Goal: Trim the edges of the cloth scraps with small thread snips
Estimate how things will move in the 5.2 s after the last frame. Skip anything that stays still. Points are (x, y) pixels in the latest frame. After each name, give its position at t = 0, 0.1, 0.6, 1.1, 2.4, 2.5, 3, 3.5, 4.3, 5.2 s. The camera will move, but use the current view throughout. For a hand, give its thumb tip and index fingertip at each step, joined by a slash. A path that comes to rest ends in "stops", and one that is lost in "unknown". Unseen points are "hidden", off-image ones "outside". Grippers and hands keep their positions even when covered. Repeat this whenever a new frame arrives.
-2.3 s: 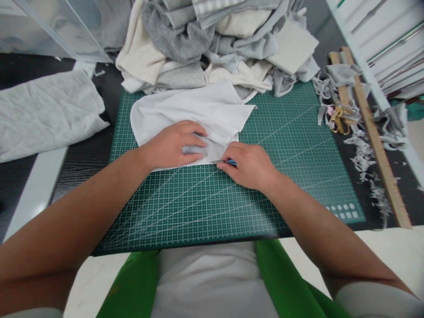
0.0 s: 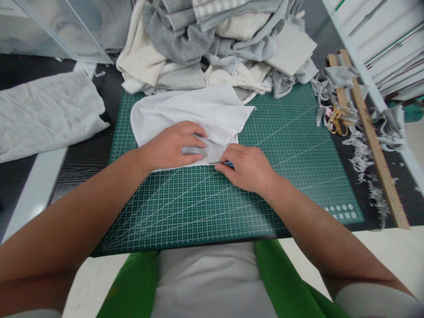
blue thread snips: (226, 163) (227, 163) (223, 163) (222, 163) (223, 163) (221, 163) (220, 164) stops
right hand: (218, 165)/(223, 164) (218, 165)/(223, 163) (214, 166)/(220, 162) (214, 165)/(220, 163) (213, 166)/(219, 162) (212, 166)/(218, 163) (211, 166)/(217, 163) stops

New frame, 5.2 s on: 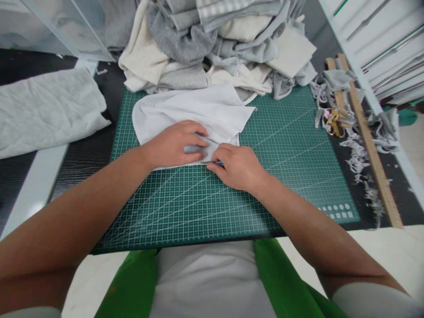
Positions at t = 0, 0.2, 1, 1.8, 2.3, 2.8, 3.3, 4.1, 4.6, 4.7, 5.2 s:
blue thread snips: (218, 163) (218, 163) (217, 164) (215, 164) (221, 162) (230, 158) (231, 157) (224, 160) stops
left hand: (204, 155)/(208, 149) (204, 155)/(208, 149) (204, 155)/(208, 149) (200, 151)/(207, 148) (194, 159)/(201, 150) (190, 158)/(201, 146) (193, 158)/(200, 157) (192, 155)/(206, 155) stops
right hand: (209, 164)/(215, 162) (209, 165)/(214, 162) (208, 167)/(214, 162) (205, 170)/(210, 164) (213, 168)/(218, 163) (222, 163)/(227, 160) (223, 162)/(227, 159) (215, 166)/(219, 161) (217, 164)/(222, 159) stops

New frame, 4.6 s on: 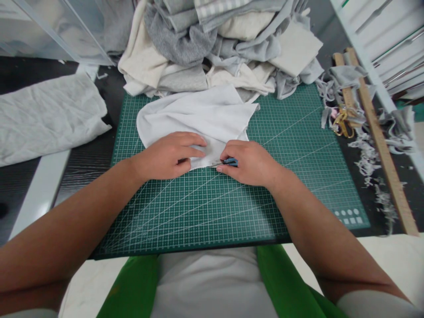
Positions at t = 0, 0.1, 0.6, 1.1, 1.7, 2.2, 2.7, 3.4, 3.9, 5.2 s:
blue thread snips: (227, 162) (227, 161) (227, 162) (227, 162) (228, 161) (228, 161) (227, 162) (232, 150) (244, 145) (226, 163)
right hand: (218, 168)/(223, 163) (218, 168)/(222, 163) (219, 168)/(224, 164) (219, 166)/(225, 164) (220, 166)/(225, 164) (221, 166)/(226, 164) (220, 169)/(224, 163) (222, 153)/(221, 154) (241, 119)/(226, 143) (218, 167)/(219, 158)

